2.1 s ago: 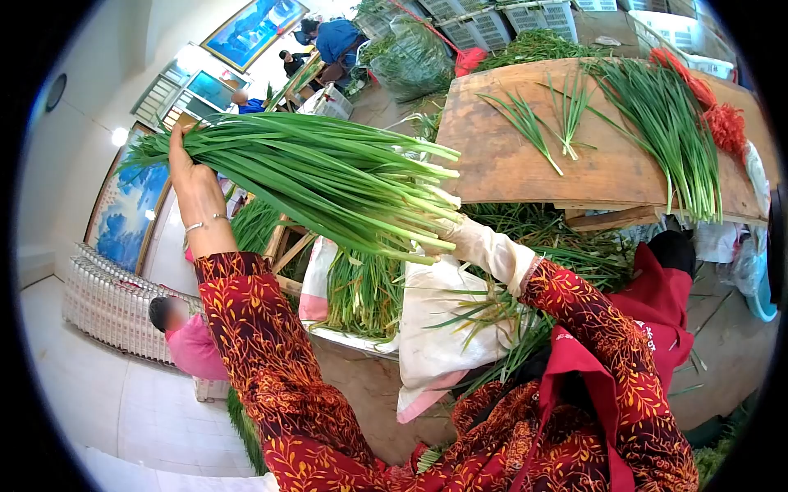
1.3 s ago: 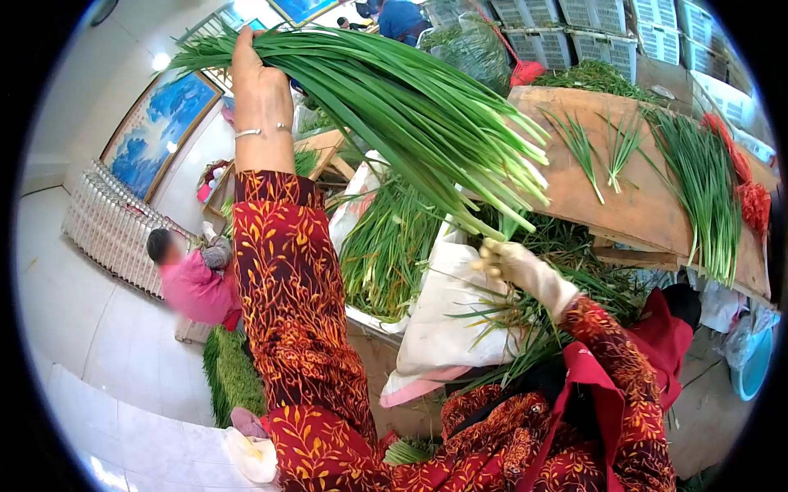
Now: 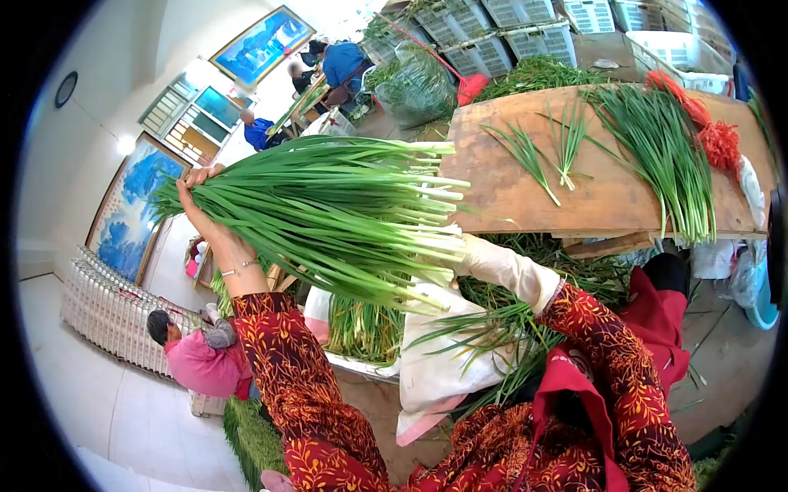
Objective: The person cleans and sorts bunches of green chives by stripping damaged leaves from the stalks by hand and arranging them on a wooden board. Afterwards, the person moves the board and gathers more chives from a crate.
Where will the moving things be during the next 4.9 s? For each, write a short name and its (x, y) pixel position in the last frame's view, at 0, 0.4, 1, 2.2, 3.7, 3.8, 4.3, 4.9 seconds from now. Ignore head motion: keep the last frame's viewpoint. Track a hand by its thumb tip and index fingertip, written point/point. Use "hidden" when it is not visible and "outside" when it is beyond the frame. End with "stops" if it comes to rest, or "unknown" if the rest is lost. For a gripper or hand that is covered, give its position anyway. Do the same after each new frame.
large bunch of green chives: (323, 209) (315, 223) (325, 230) (323, 236) (314, 236) (313, 237) (319, 235) (323, 255)
small handful of loose chives: (544, 150) (544, 150) (544, 150) (544, 150) (544, 150) (544, 150) (544, 150) (522, 152)
left hand: (180, 177)/(191, 183) (189, 199)/(202, 200) (196, 196)/(207, 200) (183, 201)/(192, 210) (177, 202)/(187, 211) (174, 200)/(184, 208) (190, 199)/(199, 210) (202, 219)/(210, 226)
right hand: (426, 249)/(415, 253) (466, 270)/(458, 267) (449, 284)/(450, 289) (467, 243)/(456, 231) (532, 308)/(538, 300) (516, 289)/(516, 275) (533, 244)/(534, 239) (548, 182)/(551, 176)

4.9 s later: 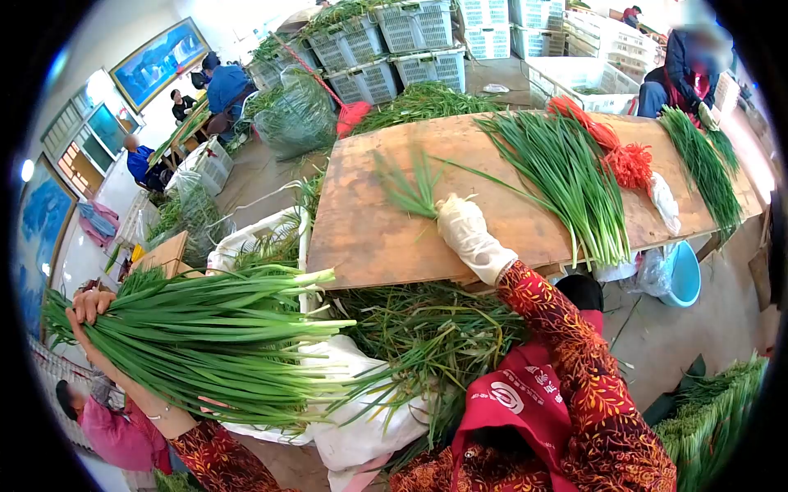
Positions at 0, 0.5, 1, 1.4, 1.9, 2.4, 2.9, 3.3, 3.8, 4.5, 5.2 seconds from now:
large bunch of green chives: (203, 338) (248, 301) (241, 297) (236, 309) (354, 230) (397, 208) stops
small handful of loose chives: (412, 191) (431, 312) (458, 227) (480, 206) (518, 193) (528, 193) (411, 254) (432, 216) (350, 283) (379, 244) (371, 224)
left hand: (71, 307)/(80, 315) (80, 234)/(86, 254) (95, 240)/(105, 259) (106, 254)/(117, 268) (242, 117)/(250, 131) (346, 145)/(321, 147) (452, 293)/(444, 268) (328, 306)/(352, 289) (399, 328)/(430, 338) (404, 342)/(426, 355) (246, 346)/(262, 339)
right hand: (442, 222)/(445, 215) (471, 310)/(468, 303) (480, 242)/(473, 243) (494, 204)/(496, 216) (530, 199)/(527, 208) (542, 202)/(536, 205) (444, 255)/(436, 240) (480, 242)/(459, 243) (398, 299)/(397, 287) (442, 273)/(434, 233) (433, 260)/(433, 257)

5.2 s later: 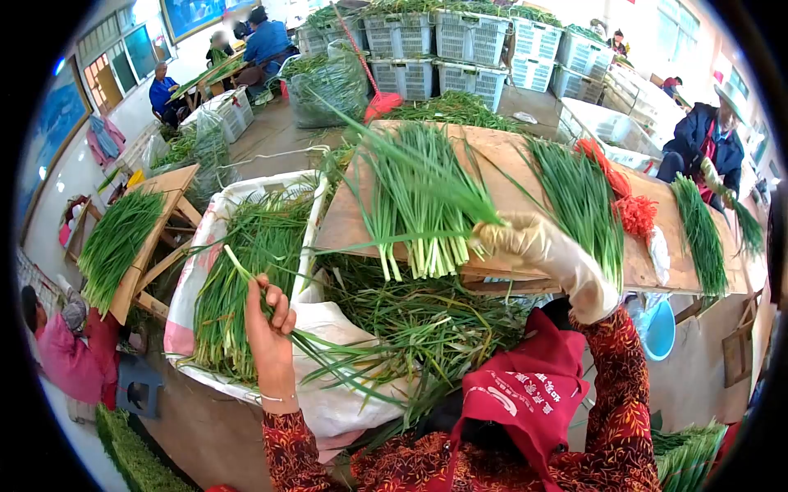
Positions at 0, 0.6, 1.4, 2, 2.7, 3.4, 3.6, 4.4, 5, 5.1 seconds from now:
small handful of loose chives: (437, 184) (325, 291) (430, 186) (410, 264) (431, 255) (590, 230) hidden hidden hidden hidden
left hand: (256, 280)/(274, 277) (324, 272)/(336, 273) (408, 287)/(409, 282) (386, 318)/(374, 291) (457, 266)/(464, 254) (579, 226)/(569, 198) (575, 275)/(587, 250) (410, 214)/(399, 189) (413, 207)/(410, 180) (446, 220)/(454, 195)
right hand: (480, 232)/(472, 234) (473, 338)/(480, 333) (451, 230)/(451, 221) (448, 303)/(442, 316) (474, 319)/(467, 311) (587, 269)/(579, 288) (588, 271)/(576, 293) (476, 229)/(492, 214) (482, 263)/(490, 252) (486, 262)/(492, 254)

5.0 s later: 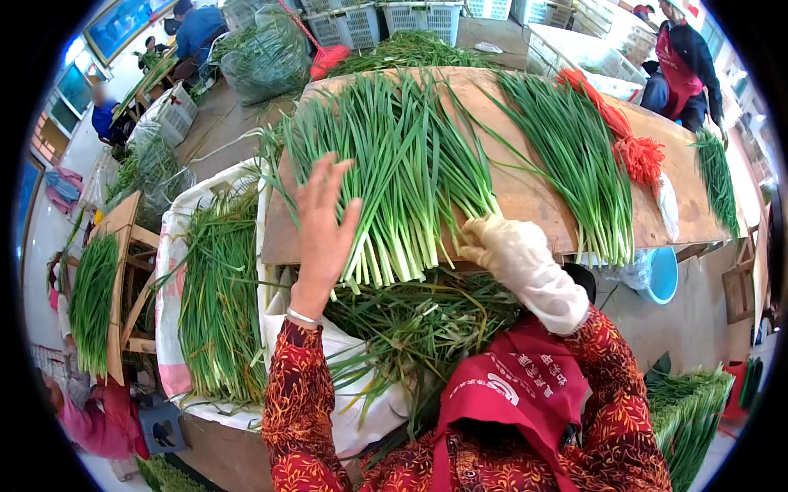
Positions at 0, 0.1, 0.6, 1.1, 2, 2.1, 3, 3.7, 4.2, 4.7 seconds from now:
left hand: (360, 199)/(348, 163) (407, 210)/(413, 173) (417, 218)/(432, 183) (415, 218)/(429, 182) (439, 205)/(438, 199) (443, 205)/(440, 195) (439, 210)/(472, 192) (440, 208)/(468, 200) (433, 210)/(446, 207) (435, 208)/(459, 195)
right hand: (465, 253)/(473, 235) (469, 249)/(476, 236) (485, 328)/(493, 304) (639, 222)/(627, 219) (513, 215)/(514, 196) (501, 215)/(498, 197) (487, 221)/(486, 209) (528, 331)/(520, 326) (481, 199)/(486, 194) (600, 345)/(583, 341)

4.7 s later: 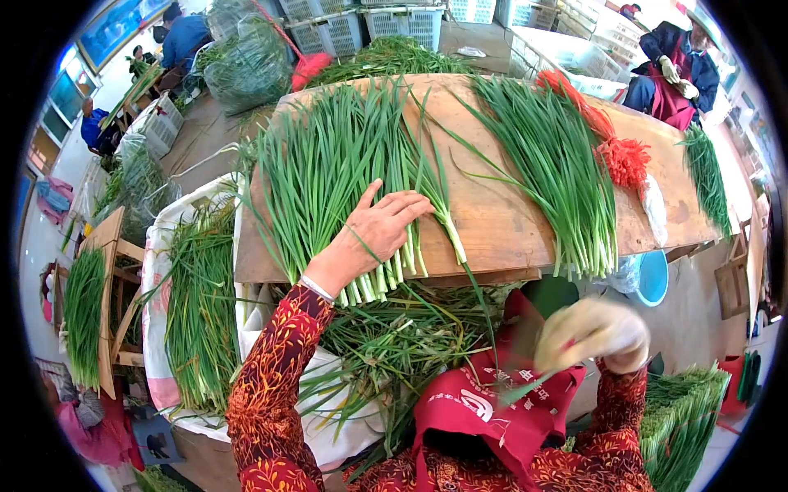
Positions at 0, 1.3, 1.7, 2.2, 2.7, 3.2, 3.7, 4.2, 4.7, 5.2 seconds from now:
left hand: (399, 225)/(424, 211) (428, 203)/(444, 190) (424, 201)/(444, 189) (423, 202)/(443, 190) (427, 205)/(444, 192) (436, 214)/(444, 203) (412, 222)/(425, 189) (441, 338)/(453, 333) (441, 399)/(451, 384) (297, 298)/(289, 264)
right hand: (570, 372)/(553, 365) (454, 247)/(460, 223) (442, 222)/(447, 210) (458, 231)/(470, 226) (455, 233)/(462, 226) (457, 245)/(462, 239) (507, 317)/(510, 302) (458, 294)/(466, 283) (426, 372)/(417, 366) (437, 344)/(435, 318)

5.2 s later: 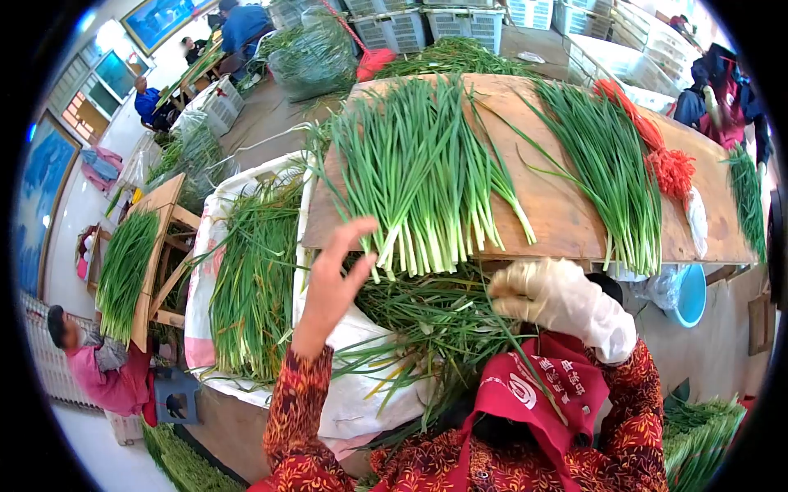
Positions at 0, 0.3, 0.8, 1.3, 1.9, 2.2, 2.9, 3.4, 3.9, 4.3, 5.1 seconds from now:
left hand: (374, 257)/(370, 226) (363, 222)/(339, 195) (369, 197)/(364, 170) (395, 204)/(391, 175) (342, 206)/(339, 177) (343, 222)/(350, 193) (341, 222)/(350, 196) (340, 220)/(348, 193) (340, 217)/(343, 187) (354, 221)/(360, 195) (334, 238)/(325, 216)
right hand: (499, 312)/(498, 290) (418, 214)/(391, 207) (465, 215)/(461, 212) (427, 241)/(416, 235) (406, 226)/(381, 221) (402, 230)/(387, 229) (368, 276)/(374, 269) (367, 238)/(372, 228) (366, 210)/(375, 203) (366, 211)/(371, 202) (404, 334)/(412, 326)

